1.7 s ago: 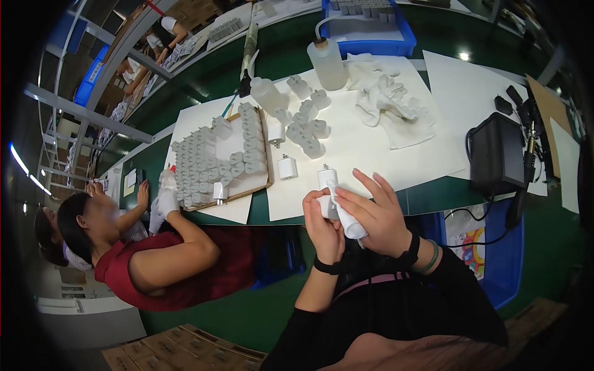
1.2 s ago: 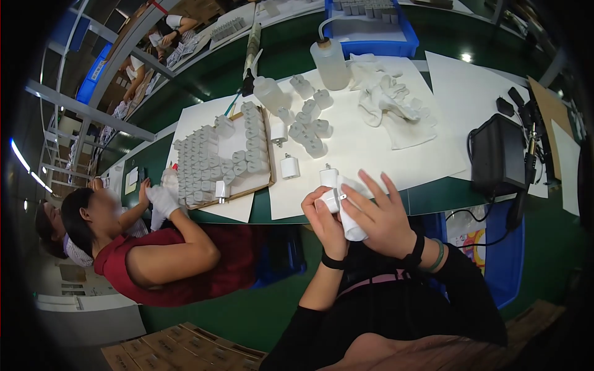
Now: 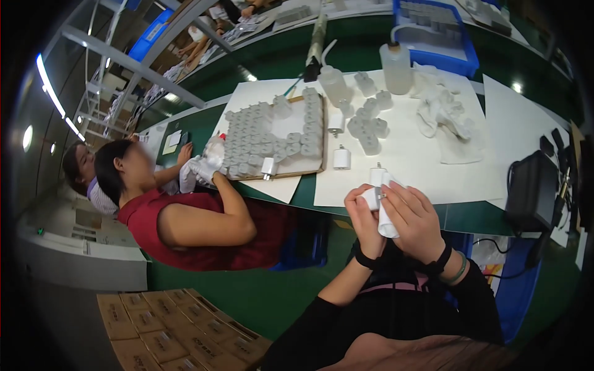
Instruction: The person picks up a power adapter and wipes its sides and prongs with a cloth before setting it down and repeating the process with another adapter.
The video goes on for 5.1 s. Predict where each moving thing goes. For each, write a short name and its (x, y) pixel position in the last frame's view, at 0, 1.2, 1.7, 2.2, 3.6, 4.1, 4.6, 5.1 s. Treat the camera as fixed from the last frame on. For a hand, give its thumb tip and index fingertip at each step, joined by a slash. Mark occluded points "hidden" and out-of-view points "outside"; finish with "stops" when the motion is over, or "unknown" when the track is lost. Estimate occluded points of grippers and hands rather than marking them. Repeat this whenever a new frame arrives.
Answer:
white glove used as wiping cloth: (387, 218) (427, 201) (433, 196) (439, 189) (417, 215) stops
white power adapter: (372, 198) (389, 201) (396, 205) (397, 210) (281, 107) (283, 112) stops
left hand: (357, 198)/(363, 190) (367, 208)/(387, 190) (371, 214)/(389, 197) (373, 217)/(392, 198) (282, 122)/(280, 109) (282, 125)/(277, 114) (295, 136)/(289, 134) (290, 133)/(288, 130)
right hand: (390, 220)/(387, 199) (447, 194)/(434, 187) unknown

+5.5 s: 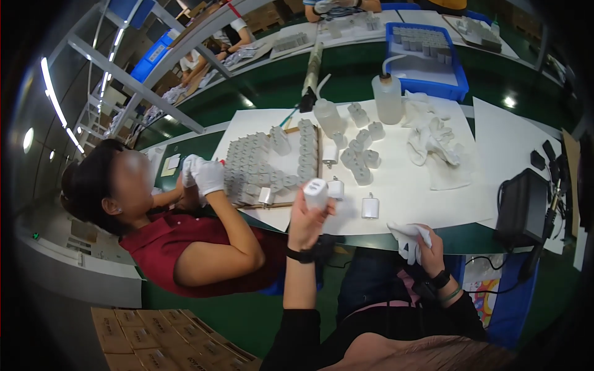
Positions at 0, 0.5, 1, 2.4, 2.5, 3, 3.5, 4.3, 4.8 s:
white glove used as wiping cloth: (408, 239) (384, 233) (381, 241) (418, 236) (428, 219) (394, 230) (405, 251) (388, 252) (413, 220)
white power adapter: (316, 194) hidden hidden (364, 211) (369, 214) (368, 213) (368, 211) (375, 212) (381, 225)
left hand: (319, 208)/(313, 183) (394, 235)/(395, 222) (388, 229)/(387, 216) (355, 202)/(368, 197) (357, 205)/(374, 198) (376, 218)/(391, 209) (355, 205)/(370, 195) (363, 211)/(377, 205) (369, 214)/(388, 213)
right hand: (421, 234)/(413, 228) (386, 256)/(379, 234) (389, 260)/(382, 248) (433, 228)/(419, 225) (439, 220)/(428, 212) (393, 234)/(387, 214) (411, 250)/(400, 240) (396, 264)/(384, 250) (416, 229)/(409, 209)

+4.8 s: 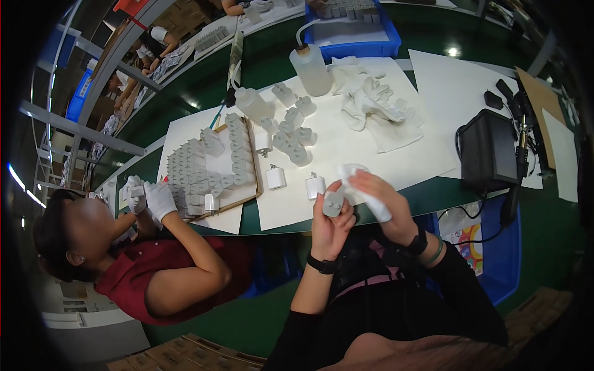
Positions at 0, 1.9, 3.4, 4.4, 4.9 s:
white glove used as wiping cloth: (365, 192) (381, 184) (351, 206) (354, 197) (363, 192)
white power adapter: (333, 204) (336, 205) (338, 209) (203, 136) (209, 138)
left hand: (318, 195)/(338, 190) (323, 198)/(342, 196) (322, 200)/(342, 184) (211, 137)/(197, 130) (218, 158)/(208, 145)
right hand: (371, 201)/(357, 181) (382, 194)/(372, 180) (355, 219)/(346, 197) (369, 195)/(356, 183) (377, 187)/(366, 175)

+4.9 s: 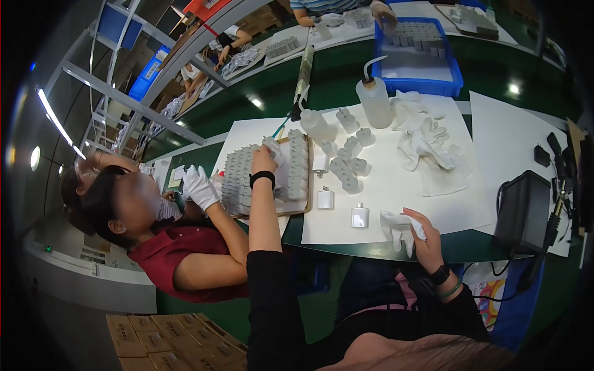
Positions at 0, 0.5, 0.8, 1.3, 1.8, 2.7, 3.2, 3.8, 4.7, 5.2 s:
white glove used as wiping cloth: (401, 229) (402, 235) (414, 232) (396, 246) (373, 255) (417, 238) (392, 238) (354, 93) (340, 75) (397, 107)
white power adapter: hidden hidden (276, 181) (372, 237) (368, 240) (362, 246) (328, 221) hidden hidden (311, 153)
left hand: (276, 166)/(269, 152) (277, 197)/(278, 180) (278, 198)/(272, 179) (376, 240)/(374, 226) (390, 261)/(387, 249) (374, 251)/(368, 231) (332, 219)/(339, 211) (337, 128)/(317, 113) (327, 129)/(310, 116) (331, 156)/(318, 136)
right hand: (414, 228)/(407, 214) (415, 231)/(407, 220) (429, 228)/(423, 221) (394, 249)/(387, 235) (375, 262)/(366, 246) (412, 238)/(409, 219) (409, 220)/(395, 219) (357, 85)/(355, 74) (345, 65)/(342, 52) (405, 103)/(396, 92)

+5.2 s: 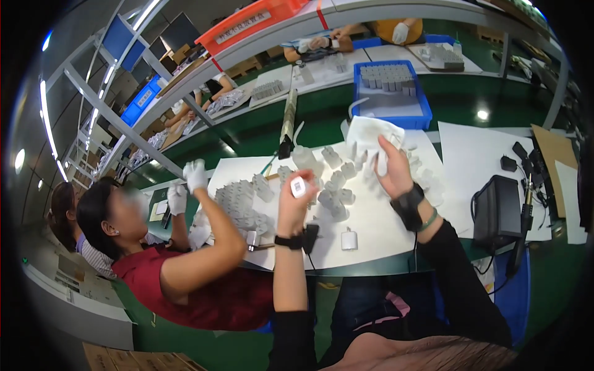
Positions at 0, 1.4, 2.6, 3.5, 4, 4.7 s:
white glove used as wiping cloth: (373, 141) (362, 258) (364, 258) (358, 252) (363, 264) (372, 254)
white power adapter: (299, 187) hidden hidden hidden (344, 238) (357, 258)
left hand: (317, 189)/(304, 171) (346, 248)/(356, 237) (337, 247)/(349, 233) (340, 246)/(350, 235) (333, 241)/(347, 229) (349, 243)/(365, 247)
right hand: (380, 137)/(371, 128) (367, 270)/(356, 254) (367, 261)/(355, 243) (370, 251)/(360, 232) (375, 276)/(363, 263) (371, 261)/(359, 250)

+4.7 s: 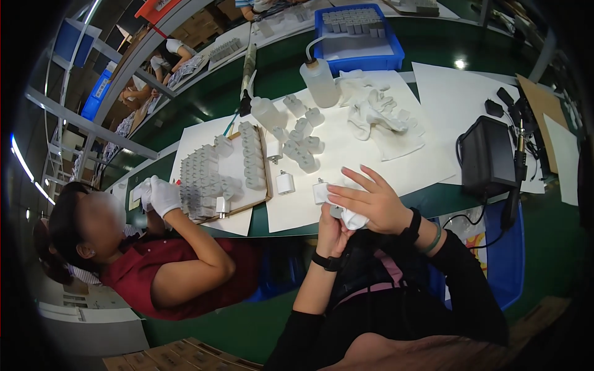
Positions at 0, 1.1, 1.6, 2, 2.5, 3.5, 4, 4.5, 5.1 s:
white glove used as wiping cloth: (351, 206) (368, 202) (338, 212) (334, 210) (338, 209) (331, 222) (326, 201) (351, 216) (366, 195)
white power adapter: (336, 211) (320, 201) (322, 209) (319, 211) (316, 202) (312, 215) (307, 206) (289, 178) (220, 148)
left hand: (326, 195)/(344, 198) (308, 196)/(321, 188) (308, 204)/(318, 190) (305, 208)/(315, 198) (295, 200)/(304, 190) (297, 204)/(309, 198) (298, 205)/(305, 195) (286, 183)/(283, 169) (223, 150)/(215, 143)
right hand: (351, 214)/(335, 202) (367, 212)/(356, 193) (346, 216)/(335, 200) (345, 221)/(334, 209) (343, 218)/(337, 205) (335, 233)/(324, 214) (342, 213)/(330, 192) (360, 221)/(346, 206) (375, 197)/(364, 186)

